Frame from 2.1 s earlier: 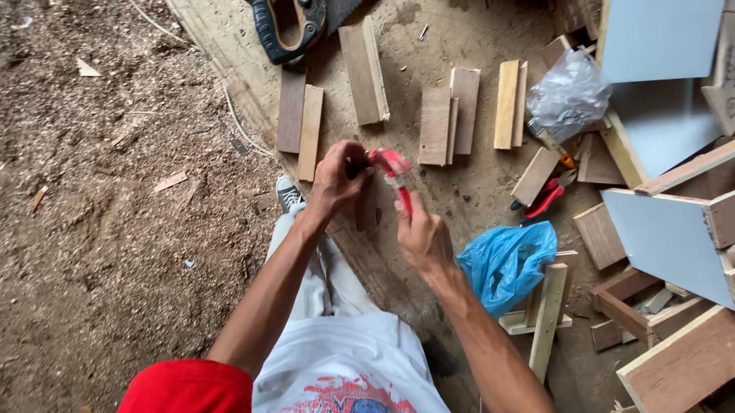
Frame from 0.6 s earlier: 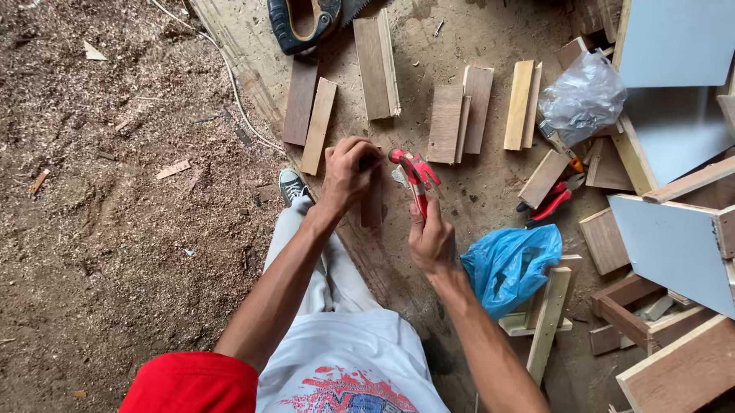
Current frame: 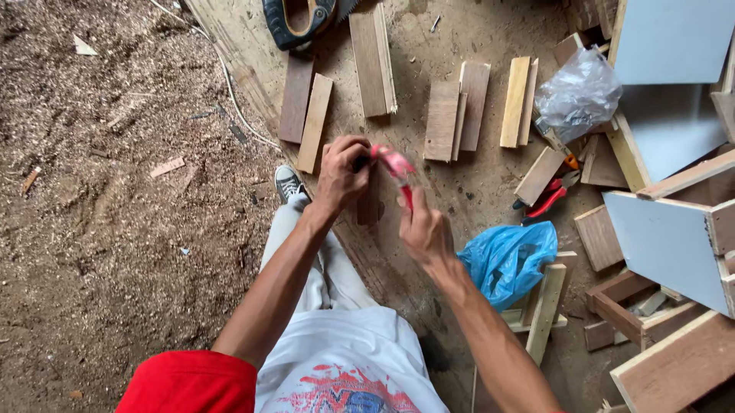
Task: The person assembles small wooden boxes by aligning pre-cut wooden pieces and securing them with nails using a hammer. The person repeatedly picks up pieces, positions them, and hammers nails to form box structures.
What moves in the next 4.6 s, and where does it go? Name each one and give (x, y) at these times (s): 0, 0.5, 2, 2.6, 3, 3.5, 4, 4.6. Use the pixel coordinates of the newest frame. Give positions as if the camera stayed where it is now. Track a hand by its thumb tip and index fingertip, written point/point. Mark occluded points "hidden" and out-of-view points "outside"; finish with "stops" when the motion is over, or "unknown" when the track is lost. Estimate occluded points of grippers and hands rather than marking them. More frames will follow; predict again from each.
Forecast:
red claw hammer: (404, 188) (414, 189) (415, 199) (419, 186) (418, 185) (413, 199) (407, 195) (423, 220)
left hand: (372, 166)/(370, 160) (371, 167)/(371, 164) (370, 169)/(370, 167) (381, 187)/(364, 135) (381, 188)/(365, 137) (382, 184)/(362, 136) (380, 187)/(360, 140) (383, 183)/(368, 143)
right hand: (405, 203)/(413, 199) (409, 204)/(418, 204) (410, 206)/(420, 204) (413, 205)/(421, 199) (416, 207)/(427, 206) (416, 220)/(425, 208) (409, 215)/(419, 212) (420, 224)/(427, 225)

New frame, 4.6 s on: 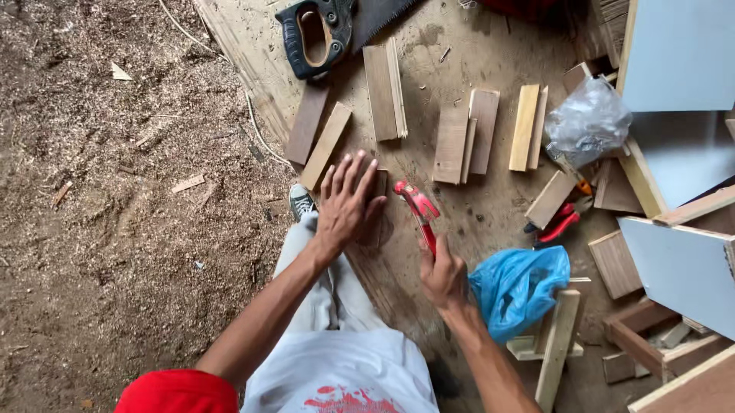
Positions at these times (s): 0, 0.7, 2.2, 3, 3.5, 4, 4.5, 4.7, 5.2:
red claw hammer: (425, 227) (446, 210) (428, 213) (421, 213) (424, 197) (441, 195) (428, 198) (436, 206) (472, 204)
small dark wooden box piece: (373, 209) (372, 184) (373, 163) (379, 165) (378, 165) (383, 162) (384, 160) (384, 163) (386, 166)
left hand: (385, 190)/(370, 150) (377, 166)/(376, 134) (374, 173)/(382, 142) (378, 180)/(385, 142) stops
right hand: (422, 232)/(429, 232) (439, 225)/(443, 234) (427, 229)/(434, 226) (437, 219)/(449, 218) (440, 213)/(453, 208) (438, 209)/(449, 194) (446, 218)/(450, 207) (449, 221)/(456, 213) (466, 226)/(469, 222)

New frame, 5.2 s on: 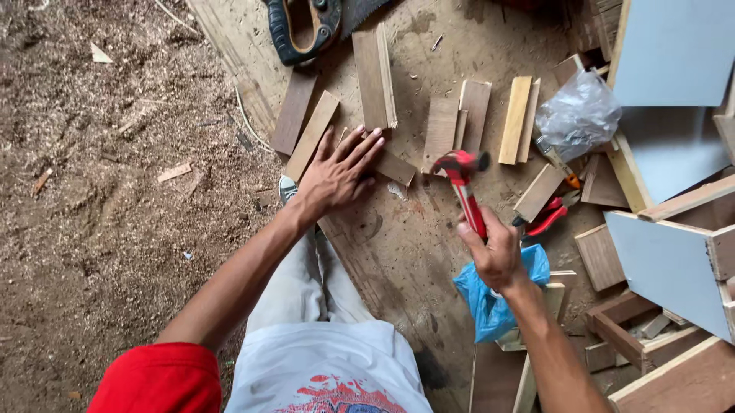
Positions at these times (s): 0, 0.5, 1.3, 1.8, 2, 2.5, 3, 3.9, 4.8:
red claw hammer: (469, 201) (438, 201) (424, 222) (423, 214) (411, 228) (431, 213) (434, 199) (431, 210) (421, 206)
small dark wooden box piece: (382, 162) (379, 157) (381, 157) (384, 154) (384, 152) (391, 148) (394, 143) (377, 162) (379, 163)
left hand: (376, 178)/(381, 136) (377, 178)/(381, 135) (380, 184)/(377, 134) (382, 185)/(380, 133) (382, 186)/(380, 133) (382, 185)/(381, 133) (381, 184)/(381, 135) (381, 191)/(382, 155) (380, 192)/(382, 157)
right hand: (463, 222)/(466, 218) (439, 218)/(448, 212) (411, 238)/(423, 227) (433, 231)/(424, 205) (431, 227)/(422, 205) (447, 213)/(435, 189) (442, 210)/(443, 183) (434, 224)/(441, 208) (420, 211)/(409, 218)

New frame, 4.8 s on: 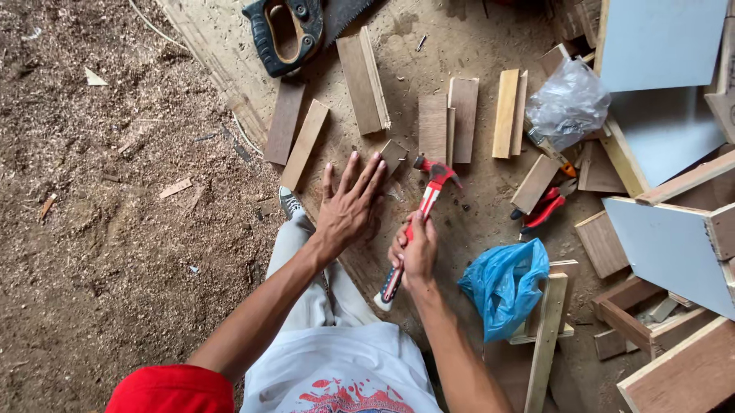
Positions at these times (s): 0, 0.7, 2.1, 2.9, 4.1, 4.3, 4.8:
red claw hammer: (421, 211) (414, 218) (440, 177) (423, 203) (423, 196) (401, 192) (419, 226)
left hand: (380, 199)/(381, 165) (377, 201)/(372, 166) (375, 200)/(371, 165) (377, 201)/(370, 165) (376, 199)/(367, 163) (376, 201)/(368, 165) (365, 208)/(377, 174)
right hand: (421, 216)/(410, 223) (415, 215)/(403, 225) (441, 182)/(441, 196) (419, 212)/(425, 201) (403, 204)/(408, 205) (394, 207)/(403, 205) (422, 238)/(427, 225)

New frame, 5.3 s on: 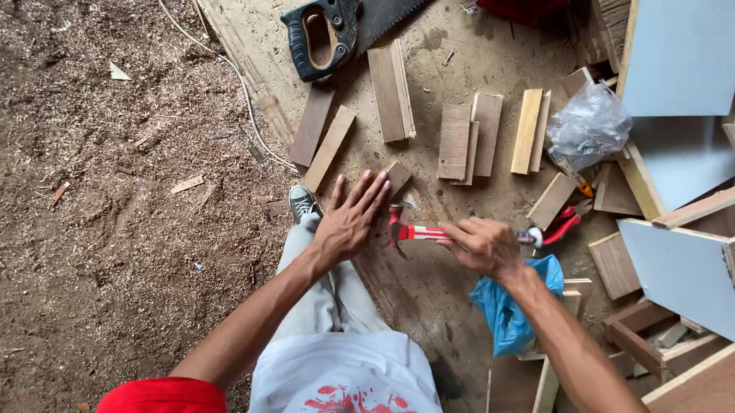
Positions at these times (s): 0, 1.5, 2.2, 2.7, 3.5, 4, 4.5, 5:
red claw hammer: (434, 233) (418, 218) (422, 227) (420, 222) (437, 234) (415, 220) (416, 210) (420, 194)
small dark wooden box piece: (381, 190) (386, 189) (392, 189) (391, 188) (393, 194) (386, 187) (386, 177) (387, 175)
left hand: (365, 215)/(384, 178) (394, 215)/(387, 177) stops
right hand: (438, 232)/(442, 216) (427, 220)/(405, 230) (442, 227)/(417, 234) (430, 226)/(407, 235) (444, 226)/(415, 237) (436, 221)/(411, 230) (429, 221)/(408, 231) (419, 224)/(424, 212)

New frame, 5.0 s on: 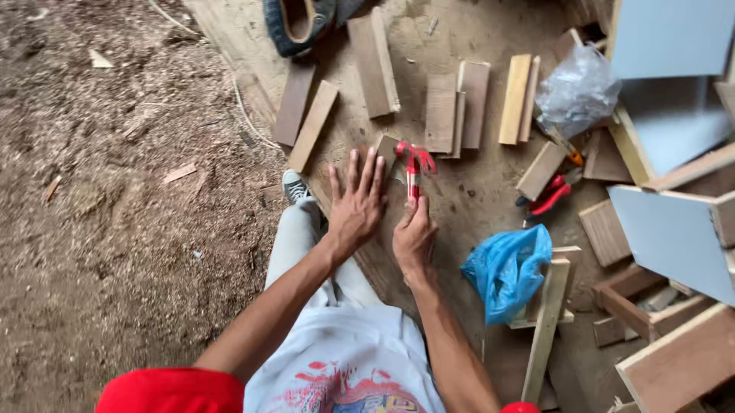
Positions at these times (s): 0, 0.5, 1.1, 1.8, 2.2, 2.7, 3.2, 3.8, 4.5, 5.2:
red claw hammer: (413, 186) (436, 210) (438, 217) (416, 222) (430, 208) (442, 179) (432, 192) (423, 189) (397, 173) (409, 182)
small dark wooden box piece: (379, 169) (382, 176) (380, 206) (374, 197) (368, 191) (374, 193) (369, 174) (365, 174) (358, 156) (354, 165)
left hand: (390, 207)/(382, 170) (391, 211)/(383, 172) (348, 236)/(377, 188) (365, 195)/(369, 213) (361, 186)/(365, 203) (368, 193)/(370, 210) (366, 174)/(369, 189) (362, 173)/(365, 188) (356, 165)/(355, 178) (353, 162)/(355, 176)
right hand: (414, 215)/(419, 204) (438, 223)/(420, 226) (441, 226)/(426, 235) (417, 237)/(423, 226) (431, 217)/(434, 201) (448, 187)/(452, 178) (427, 203)/(425, 211) (411, 195)/(405, 202) (403, 183)/(405, 177) (404, 184)/(409, 188)

